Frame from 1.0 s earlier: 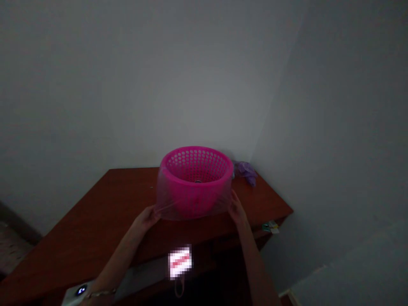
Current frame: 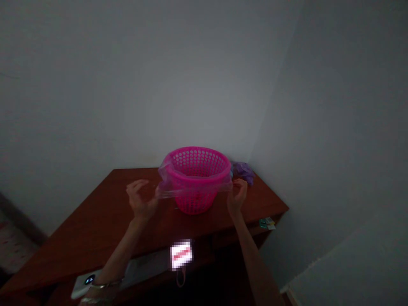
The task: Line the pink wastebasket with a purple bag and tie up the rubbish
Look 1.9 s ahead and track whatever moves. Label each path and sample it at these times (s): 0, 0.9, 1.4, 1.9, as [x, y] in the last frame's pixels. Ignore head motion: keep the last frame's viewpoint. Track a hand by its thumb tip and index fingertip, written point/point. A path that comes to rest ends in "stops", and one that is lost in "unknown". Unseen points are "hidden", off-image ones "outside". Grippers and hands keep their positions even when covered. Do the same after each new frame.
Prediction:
purple bag of rubbish: [195, 180] [196, 168] [197, 155] [195, 151]
left hand: [158, 188]/[148, 184] [170, 141]/[163, 140] [166, 126]/[165, 116] [151, 102]/[138, 101]

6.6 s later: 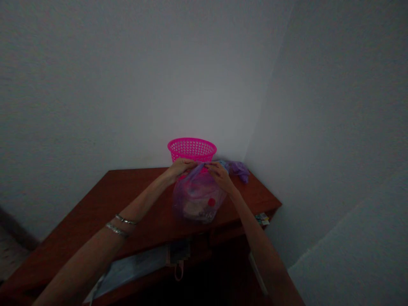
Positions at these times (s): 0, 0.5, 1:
right hand: [209, 170]/[205, 168] [239, 182]/[237, 191] unknown

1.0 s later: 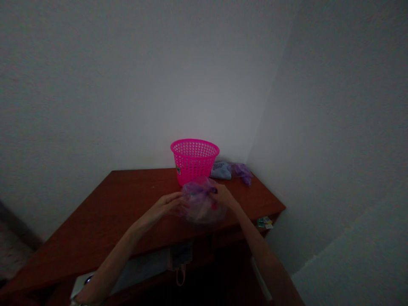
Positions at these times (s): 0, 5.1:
pink plastic wastebasket: [194, 162] [189, 176]
purple bag of rubbish: [203, 202] [266, 193]
left hand: [185, 200]/[188, 199] [182, 148]/[183, 149]

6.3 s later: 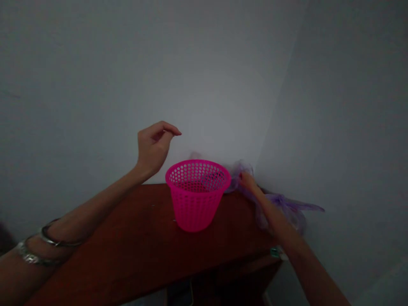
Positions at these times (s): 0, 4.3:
empty purple bag: [242, 176] [196, 177]
left hand: [174, 134]/[181, 136] [169, 161]/[172, 165]
right hand: [239, 174]/[238, 173] [226, 160]/[223, 168]

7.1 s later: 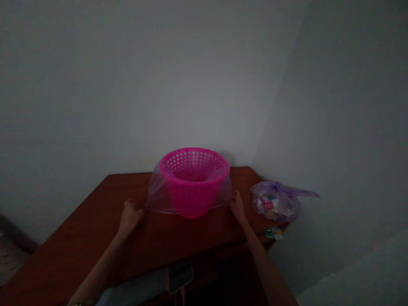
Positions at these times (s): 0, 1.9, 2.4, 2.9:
empty purple bag: [191, 185] [196, 161] [201, 136] [225, 112]
right hand: [228, 198]/[231, 191] [237, 150]/[234, 150] [250, 109]/[252, 108] [232, 31]/[241, 31]

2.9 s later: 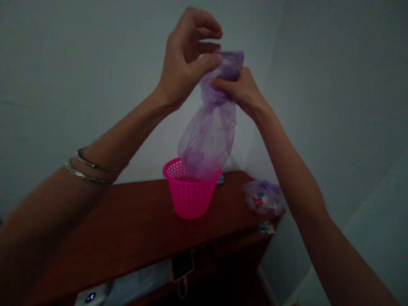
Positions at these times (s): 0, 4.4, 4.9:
empty purple bag: [210, 126] hidden [195, 175]

